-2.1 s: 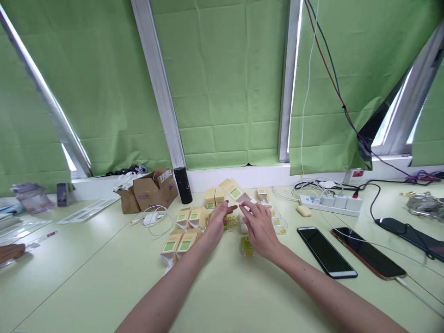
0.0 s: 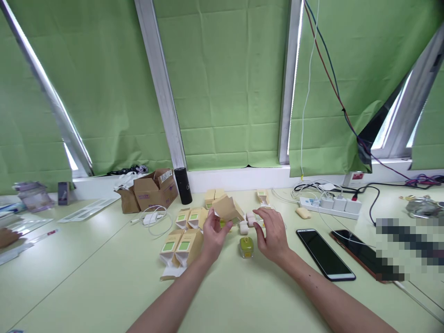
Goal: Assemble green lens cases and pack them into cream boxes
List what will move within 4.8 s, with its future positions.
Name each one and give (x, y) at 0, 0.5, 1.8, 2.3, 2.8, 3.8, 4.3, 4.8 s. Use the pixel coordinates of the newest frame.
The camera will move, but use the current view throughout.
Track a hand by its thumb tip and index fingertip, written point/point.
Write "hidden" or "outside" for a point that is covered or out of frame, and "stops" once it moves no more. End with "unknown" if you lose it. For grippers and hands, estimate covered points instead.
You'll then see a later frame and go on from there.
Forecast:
cream box with green label: (227, 209) (235, 211) (241, 212) stops
left hand: (233, 221)/(226, 208) (233, 217)/(230, 205) (240, 228)/(237, 212) (238, 225)/(234, 211) (237, 223)/(233, 211) (241, 238)/(237, 209) (245, 237)/(239, 211) (239, 230)/(234, 213)
right hand: (258, 224)/(253, 212) (257, 225)/(249, 214) (252, 222)/(246, 212) (249, 226)/(244, 215) (248, 229)/(243, 217) (251, 220)/(250, 210) (251, 220)/(249, 212) (250, 223)/(245, 215)

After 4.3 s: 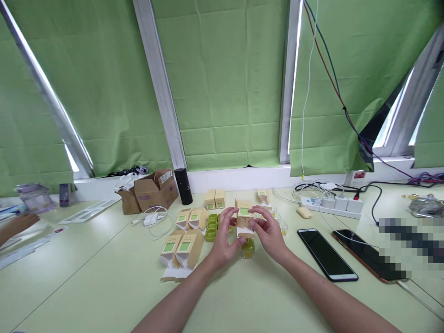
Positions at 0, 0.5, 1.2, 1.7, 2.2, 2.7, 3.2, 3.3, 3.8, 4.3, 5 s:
left hand: (246, 237)/(239, 211) (240, 230)/(235, 213) (237, 227)/(232, 215) stops
right hand: (251, 220)/(249, 213) (250, 223)/(246, 215) (250, 227)/(243, 218) (247, 229)/(243, 219) (247, 228)/(243, 217) (248, 227)/(244, 217) stops

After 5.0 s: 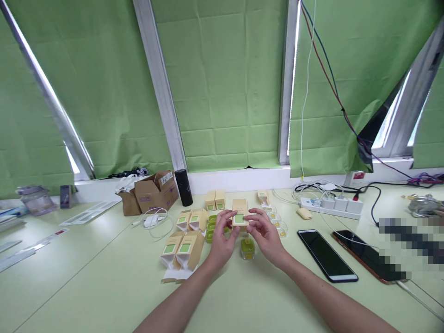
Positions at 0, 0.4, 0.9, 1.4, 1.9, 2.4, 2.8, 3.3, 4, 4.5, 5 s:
cream box with green label: (239, 212) (240, 204) (232, 209) (234, 218) (236, 236) (238, 241) (237, 240) (237, 239) (237, 239) (239, 243) (240, 244)
green lens case: (248, 248) (248, 248) (248, 248) (246, 248) (253, 239) (254, 239) (254, 239) (253, 238) (254, 222) (244, 221) (246, 223)
left hand: (239, 225)/(237, 213) (236, 226)/(234, 211) (234, 219)/(230, 214) (233, 222)/(227, 212) (231, 243)/(233, 230) (230, 238)/(229, 225) (232, 232)/(235, 234) (229, 232)/(231, 222) (229, 239)/(231, 222) (231, 241)/(234, 224) (232, 241)/(235, 225)
right hand: (249, 226)/(244, 220) (244, 232)/(239, 224) (246, 240)/(235, 228) (248, 239)/(246, 235) (254, 248)/(256, 238) (255, 248)/(258, 242) (255, 248)/(259, 244) (255, 247)/(255, 242) (255, 227)/(253, 220) (249, 228)/(244, 214) (249, 230)/(244, 217)

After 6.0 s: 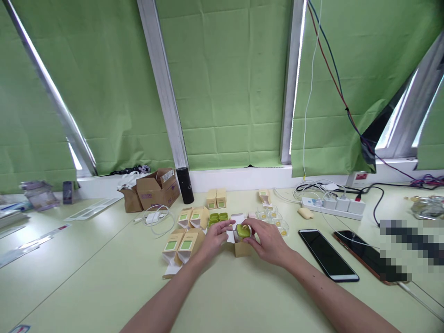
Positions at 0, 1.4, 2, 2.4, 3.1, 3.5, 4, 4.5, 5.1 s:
left hand: (228, 239)/(236, 223) (228, 240)/(236, 224) (228, 239)/(236, 224) (228, 237)/(236, 225) (236, 234)/(236, 224) (239, 232)/(236, 225) stops
right hand: (247, 237)/(243, 227) (245, 233)/(244, 238) (252, 229)/(244, 227) (258, 229)/(249, 223) (254, 226)/(252, 220) (254, 227)/(252, 220) (254, 228)/(252, 220) (254, 228)/(252, 220) (247, 230)/(249, 223)

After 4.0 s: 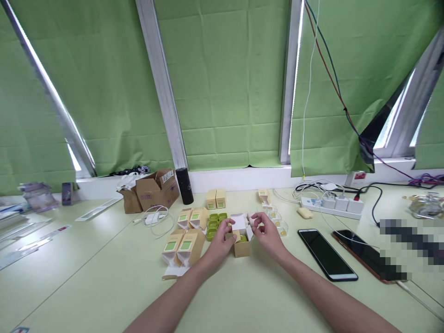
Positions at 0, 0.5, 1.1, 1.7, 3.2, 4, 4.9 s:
left hand: (239, 233)/(235, 225) (239, 234)/(235, 225) (239, 234)/(235, 226) (239, 234)/(235, 224) (238, 234)/(236, 232) (233, 241)/(235, 241) (233, 244)/(234, 248)
right hand: (254, 228)/(252, 220) (253, 228)/(251, 220) (247, 230)/(249, 224) (246, 234)/(247, 224) (249, 237)/(247, 233) (251, 241)/(249, 242) (251, 244)/(249, 246)

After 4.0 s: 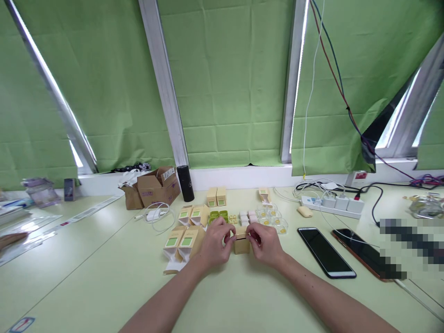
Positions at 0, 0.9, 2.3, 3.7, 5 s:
cream box with green label: (241, 240) (241, 240) (238, 239) (239, 222) (230, 195)
left hand: (234, 238)/(236, 237) (233, 241)/(234, 244) (224, 232)/(233, 226) (238, 226)/(245, 212) (242, 210)/(239, 204)

